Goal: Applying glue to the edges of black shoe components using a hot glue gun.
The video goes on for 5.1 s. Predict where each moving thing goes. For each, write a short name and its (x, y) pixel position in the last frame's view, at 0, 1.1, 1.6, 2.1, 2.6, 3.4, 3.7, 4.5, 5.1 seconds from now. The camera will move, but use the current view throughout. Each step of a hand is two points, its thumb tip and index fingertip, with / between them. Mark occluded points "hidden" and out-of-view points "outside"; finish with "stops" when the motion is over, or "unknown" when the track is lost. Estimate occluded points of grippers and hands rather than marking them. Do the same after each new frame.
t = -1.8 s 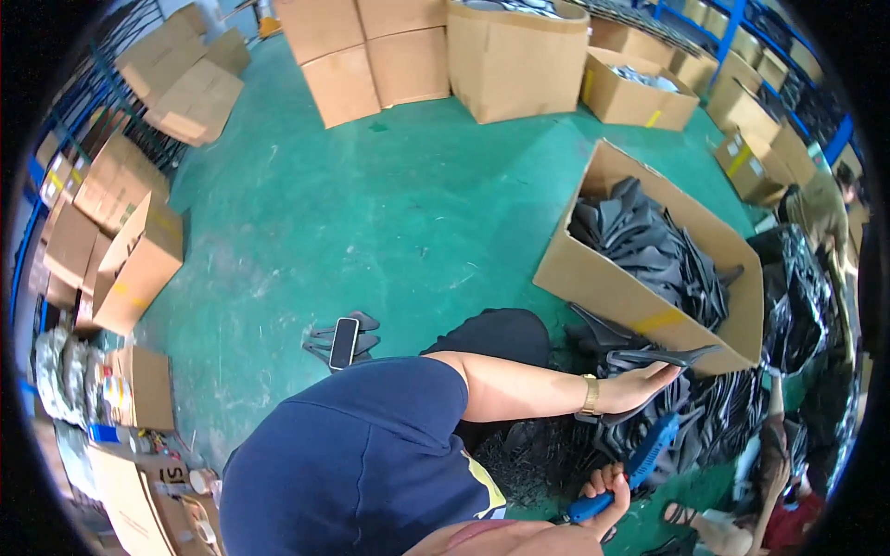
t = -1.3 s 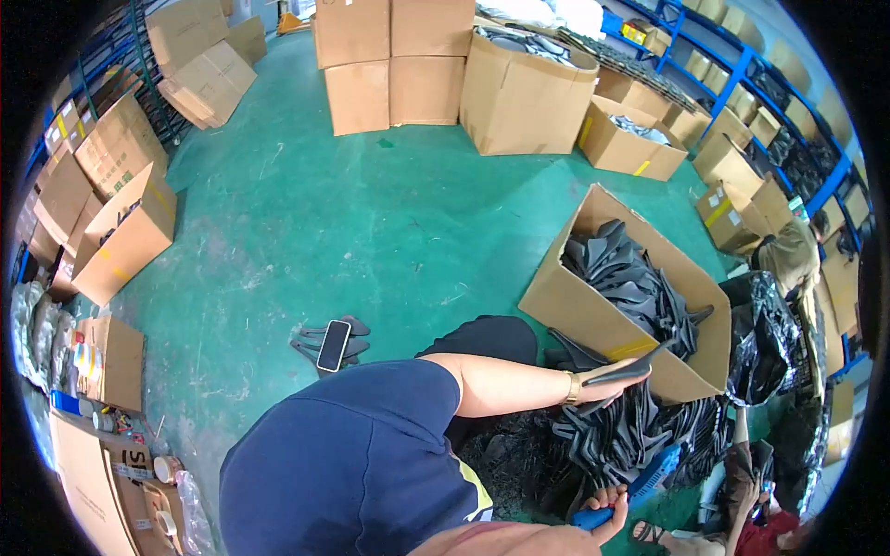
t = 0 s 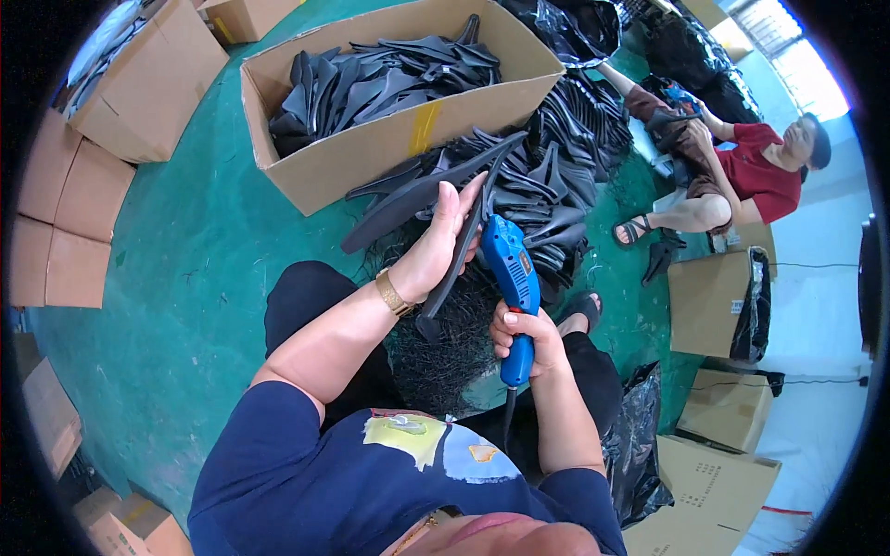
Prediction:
blue electric hand tool: (516, 285) (521, 286) (539, 277) (559, 271) (606, 283) (661, 306) (651, 295) (659, 312) (653, 303)
black forked shoe component: (438, 222) (441, 225) (464, 264) (480, 225) hidden hidden hidden hidden hidden
black forked shoe component: hidden hidden hidden hidden hidden hidden (389, 328) (436, 291) (436, 291)
left hand: (442, 180)/(487, 181) (452, 205)/(488, 193) (493, 270)/(499, 209) (445, 200)/(453, 170) (452, 216)/(447, 204) (412, 268)/(400, 238) (411, 296)/(393, 289) (436, 275)/(430, 264) (480, 249)/(492, 244)
right hand: (510, 318)/(505, 317) (514, 316)/(510, 317) (530, 302)/(527, 304) (542, 296)/(543, 290) (586, 301)/(581, 295) (646, 332)/(637, 326) (637, 317)/(628, 310) (643, 328)/(633, 313) (640, 318)/(632, 307)

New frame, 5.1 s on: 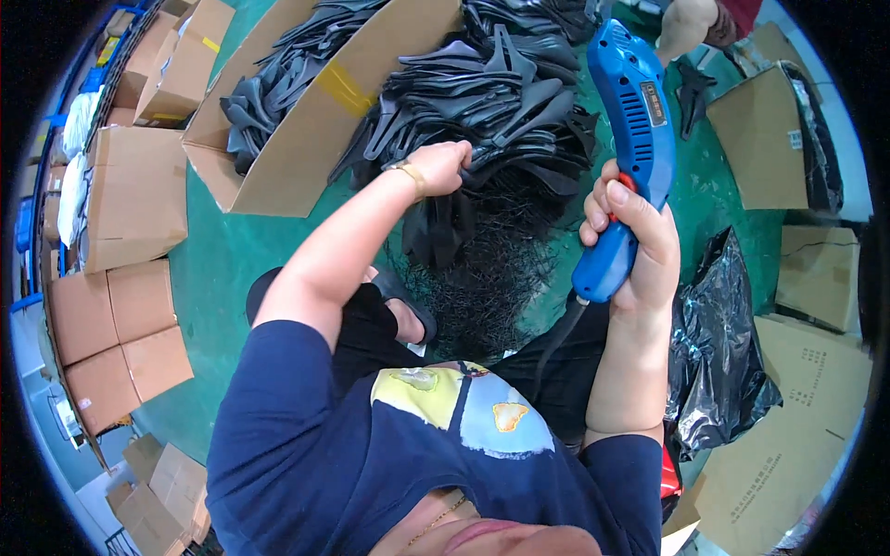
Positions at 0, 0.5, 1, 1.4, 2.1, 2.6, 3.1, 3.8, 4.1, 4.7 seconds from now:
blue electric hand tool: (637, 153) (560, 148) (506, 157) (497, 156) (466, 171) (450, 226) (456, 192) (458, 188) (448, 239) (451, 213)
black forked shoe component: hidden (376, 162) (510, 138) (372, 116) (328, 119) (307, 104) (334, 102) (333, 153) (331, 165) (365, 184)
left hand: (451, 171)/(465, 160) (389, 200)/(409, 197) (454, 203)/(501, 212) (438, 172)/(453, 159) (368, 142)/(410, 144) (313, 129)/(359, 110) (343, 142)/(388, 131) (311, 130)/(327, 146) (314, 134)/(325, 151) (345, 147)/(370, 150)
right hand: (618, 184)/(608, 170) (543, 172)/(541, 167) (490, 172)/(500, 173) (475, 189)/(488, 175) (467, 214)/(467, 199) (456, 275)/(464, 266) (453, 230)/(464, 228) (456, 231)/(462, 223) (453, 283)/(462, 273) (455, 260)/(461, 251)

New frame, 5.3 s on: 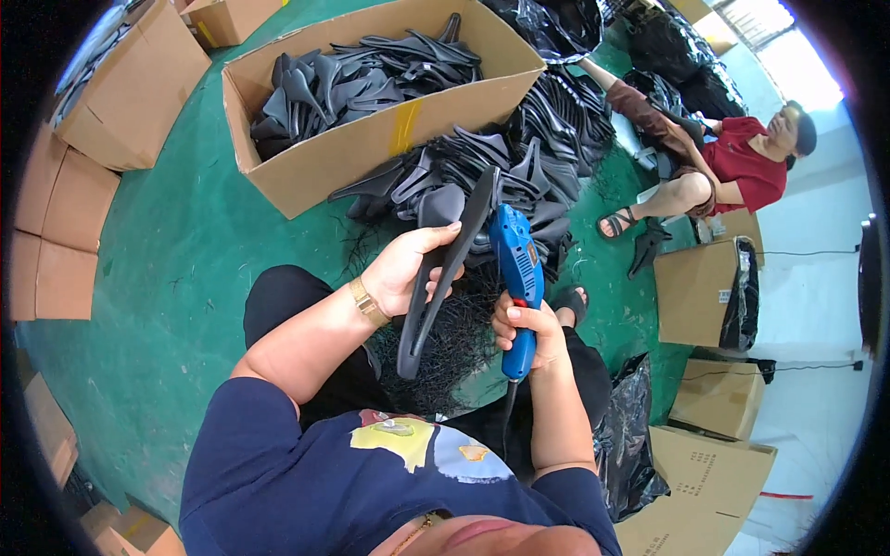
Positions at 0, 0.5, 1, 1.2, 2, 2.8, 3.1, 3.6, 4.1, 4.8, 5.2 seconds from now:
blue electric hand tool: (520, 278) (597, 265) (573, 253) (569, 257) (541, 276) (538, 278) (515, 292) (519, 287) (559, 249) (511, 298) (511, 298)
black forked shoe component: (448, 257) (447, 263) (489, 271) (503, 266) (441, 207) (442, 162) (443, 160) (460, 167) (503, 225) (451, 182) (464, 203)
left hand: (450, 230)/(473, 238) (453, 241)/(475, 248) (485, 274)/(483, 246) (476, 282)/(497, 244) (463, 187)/(477, 199) (458, 184)/(471, 183) (455, 181)/(468, 175) (468, 206)/(486, 190) (512, 262)/(525, 255) (448, 180)/(455, 156) unknown
right hand: (513, 312)/(508, 307) (591, 289)/(582, 284) (552, 278)/(550, 266) (542, 278)/(549, 263) (535, 308)/(525, 308) (527, 312)/(521, 311) (509, 329)/(505, 326) (513, 322)/(510, 320) (537, 278)/(535, 262) (506, 331)/(503, 328) (506, 334)/(502, 329)

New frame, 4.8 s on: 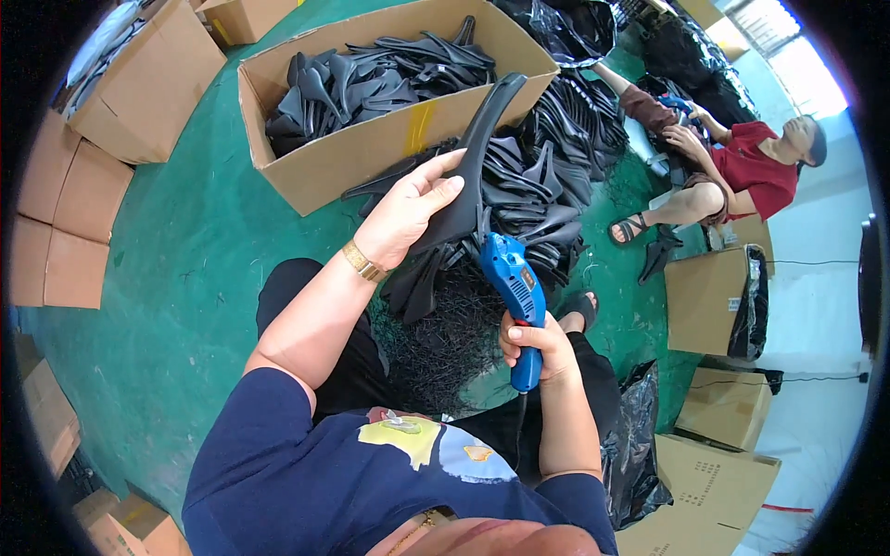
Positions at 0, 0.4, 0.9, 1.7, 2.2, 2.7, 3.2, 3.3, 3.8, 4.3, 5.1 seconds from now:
blue electric hand tool: (520, 299) (520, 299) (535, 283) (585, 254) (593, 248) (543, 272) (522, 281) (525, 277) (522, 291) (515, 302) (549, 256)
black forked shoe component: (463, 181) (475, 202) (490, 228) (496, 267) (510, 186) (409, 195) (414, 191) (417, 188) (417, 135) (452, 131) (480, 171)
right hand: (514, 331)/(512, 329) (514, 334)/(511, 329) (521, 313)/(518, 310) (571, 271)/(562, 269) (567, 267)/(571, 252) (535, 305)/(527, 301) (511, 315)/(510, 311) (516, 310)/(514, 309) (515, 323)/(514, 321) (513, 340)/(507, 336) (533, 280)/(530, 281)

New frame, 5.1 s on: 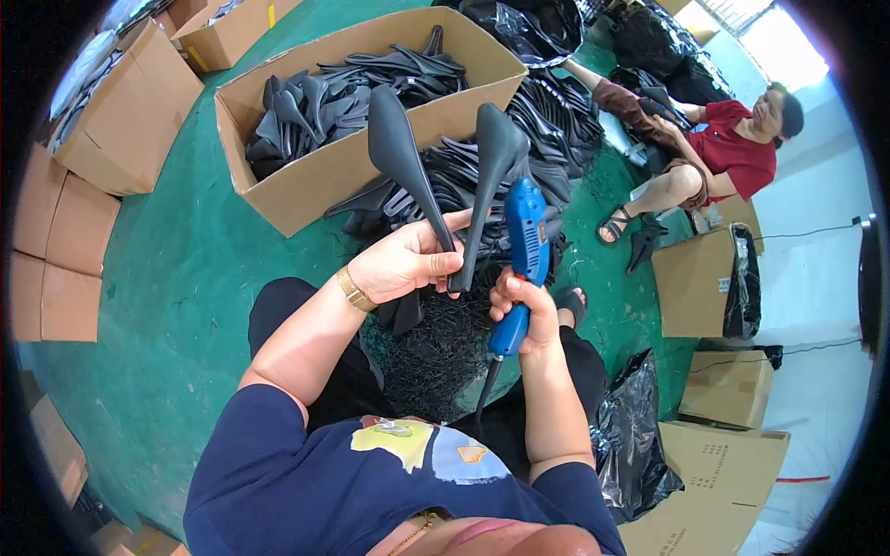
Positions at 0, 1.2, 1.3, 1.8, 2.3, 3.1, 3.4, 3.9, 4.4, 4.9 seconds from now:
blue electric hand tool: (527, 254) (541, 257) (526, 269) (509, 280) (501, 293) (504, 289) (520, 270) (497, 293) (518, 257) (507, 261)
black forked shoe component: (449, 178) (436, 245) (433, 241) (434, 248) (414, 234) (427, 254) (435, 255) (440, 217) (434, 207) (449, 222)
left hand: (462, 258)/(482, 214) (429, 189)/(436, 187) (421, 184)/(428, 179) (432, 192)/(448, 178) (428, 186)/(443, 169) (448, 224)/(468, 202) (454, 221)/(473, 208) (443, 202)/(458, 210) (482, 264)/(474, 253) (455, 227)/(452, 206)
right hand: (512, 279)/(511, 281) (528, 286)/(521, 276) (521, 298)/(511, 290) (503, 312)/(496, 309) (497, 326)/(494, 323) (498, 323)/(493, 319) (515, 297)/(513, 303) (499, 331)/(492, 327) (503, 282)/(497, 275) (496, 283)/(497, 275)

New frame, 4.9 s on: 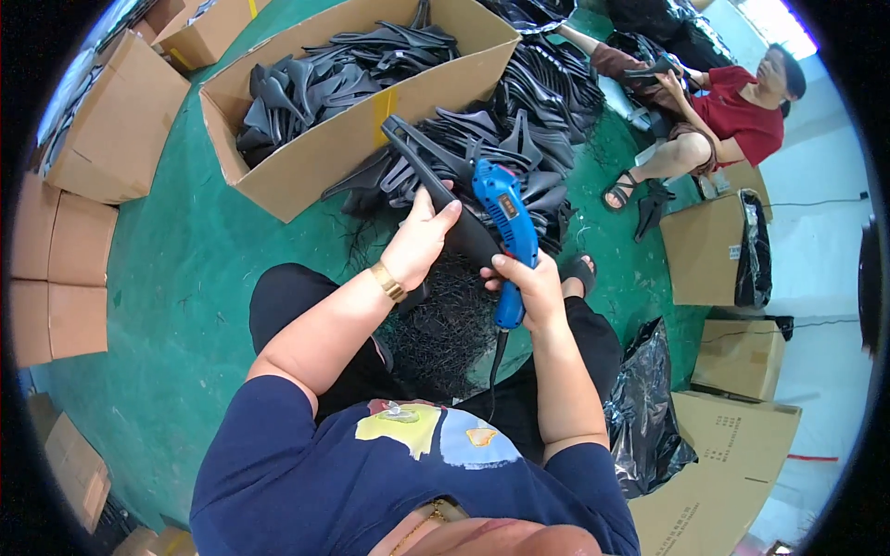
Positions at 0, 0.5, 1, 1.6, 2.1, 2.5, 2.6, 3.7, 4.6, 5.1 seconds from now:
blue electric hand tool: (510, 232) (545, 231) (475, 285) (475, 281) (488, 267) (500, 251) (502, 248) (562, 238) (641, 234) (607, 225)
black forked shoe component: (448, 195) (474, 204) (359, 166) (380, 163) (408, 179) (426, 197) (428, 205) (340, 101) hidden hidden
left hand: (454, 200)/(450, 179) (465, 206)/(433, 157) (353, 131)/(391, 144) (367, 136)/(402, 126) (405, 167)/(430, 133) (426, 194)/(447, 161) (430, 207)/(450, 169) (306, 125)/(305, 111) (432, 366)/(424, 352) (431, 381)/(421, 368)
right hand: (500, 256)/(500, 248) (538, 262)/(523, 248) (483, 319)/(477, 315) (481, 315)/(474, 312) (489, 302)/(485, 302) (498, 284)/(496, 287) (502, 279)/(500, 283) (548, 255)/(543, 249) (644, 235)/(634, 227) (618, 230)/(609, 226)

